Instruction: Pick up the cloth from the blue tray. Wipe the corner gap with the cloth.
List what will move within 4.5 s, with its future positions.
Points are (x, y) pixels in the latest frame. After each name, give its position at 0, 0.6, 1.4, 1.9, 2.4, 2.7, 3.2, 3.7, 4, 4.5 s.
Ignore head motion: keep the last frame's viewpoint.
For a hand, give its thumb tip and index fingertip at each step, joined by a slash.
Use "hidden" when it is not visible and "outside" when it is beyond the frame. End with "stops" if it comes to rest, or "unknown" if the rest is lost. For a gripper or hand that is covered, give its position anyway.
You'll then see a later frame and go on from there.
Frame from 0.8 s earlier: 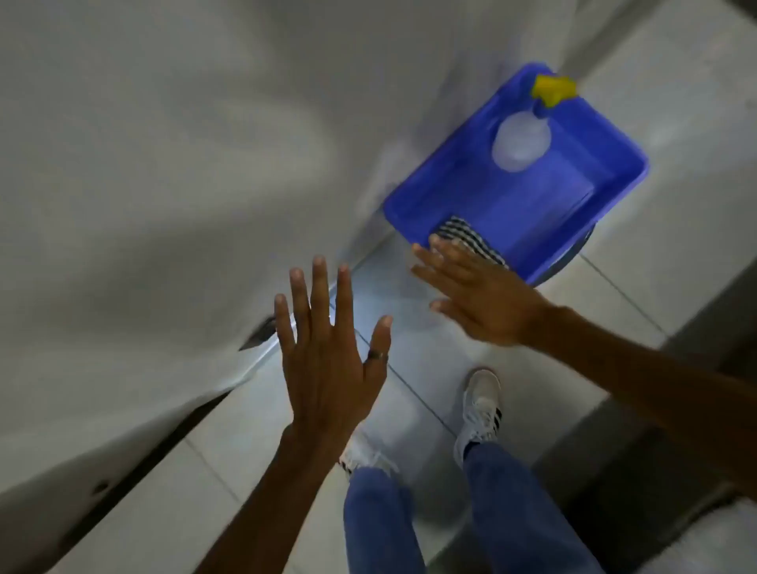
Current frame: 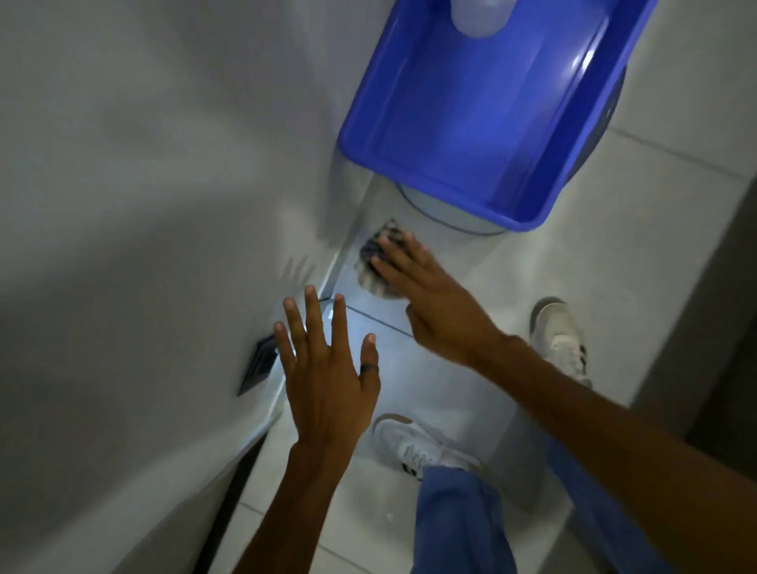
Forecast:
black and white checkered cloth: (378, 260) (379, 254) (361, 197) (343, 269) (317, 324) (326, 286) (290, 404) (321, 297) (295, 390) (363, 193)
left hand: (368, 333)/(332, 291) (344, 267)/(335, 229) (326, 271)/(337, 238) (326, 268)/(338, 236) (321, 277)/(328, 241) (292, 326)/(295, 291) (285, 342)/(285, 310) (285, 339)/(286, 307) (291, 319)/(300, 284) (299, 310)/(304, 274)
right hand: (425, 301)/(382, 253) (383, 255)/(379, 227) (363, 203)/(378, 186) (334, 274)/(347, 250) (299, 333)/(319, 304) (322, 291)/(334, 268) (275, 418)/(292, 382) (312, 303)/(334, 278) (279, 398)/(299, 363) (366, 194)/(381, 178)

